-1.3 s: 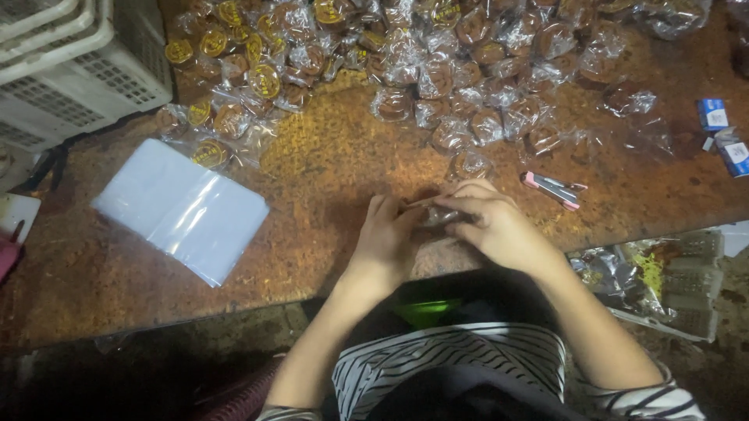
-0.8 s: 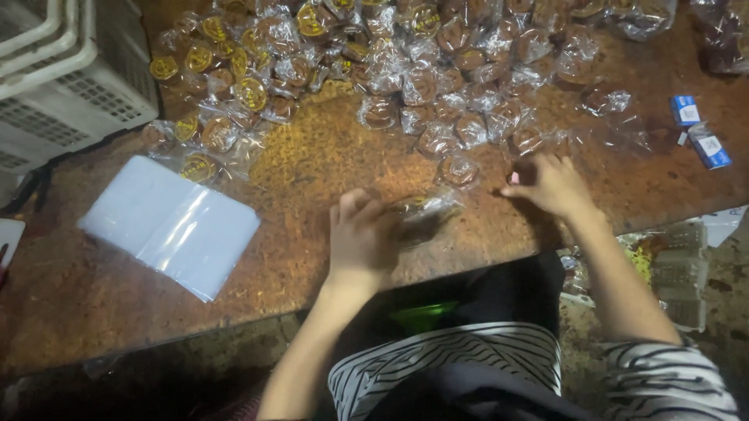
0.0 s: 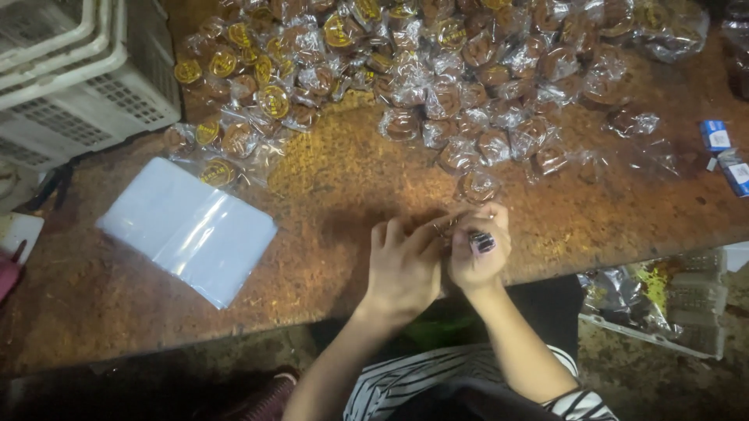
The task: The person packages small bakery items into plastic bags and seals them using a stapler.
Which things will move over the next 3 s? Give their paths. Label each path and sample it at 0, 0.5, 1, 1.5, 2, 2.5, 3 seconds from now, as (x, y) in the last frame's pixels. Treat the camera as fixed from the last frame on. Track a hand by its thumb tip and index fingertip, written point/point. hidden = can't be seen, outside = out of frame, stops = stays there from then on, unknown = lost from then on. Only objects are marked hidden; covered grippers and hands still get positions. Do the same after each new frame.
pink and metal stapler: (479, 241) (464, 237) (472, 223) (514, 213) (544, 206) (544, 206) hidden
clear plastic bag filled with pastries: (445, 237) (434, 237) (431, 244) (410, 224) (552, 95) hidden hidden
left hand: (437, 247)/(441, 242) (419, 258)/(422, 253) (436, 262)/(419, 240) (409, 224)/(396, 221) (338, 232)/(312, 216) (277, 239)/(238, 230) (256, 261)/(255, 248)
right hand: (456, 217)/(459, 232) (454, 227)/(448, 231) (502, 203)/(474, 212) (502, 217)/(510, 187) (603, 131)/(582, 125) (552, 76)/(543, 74) (431, 52)/(456, 19)

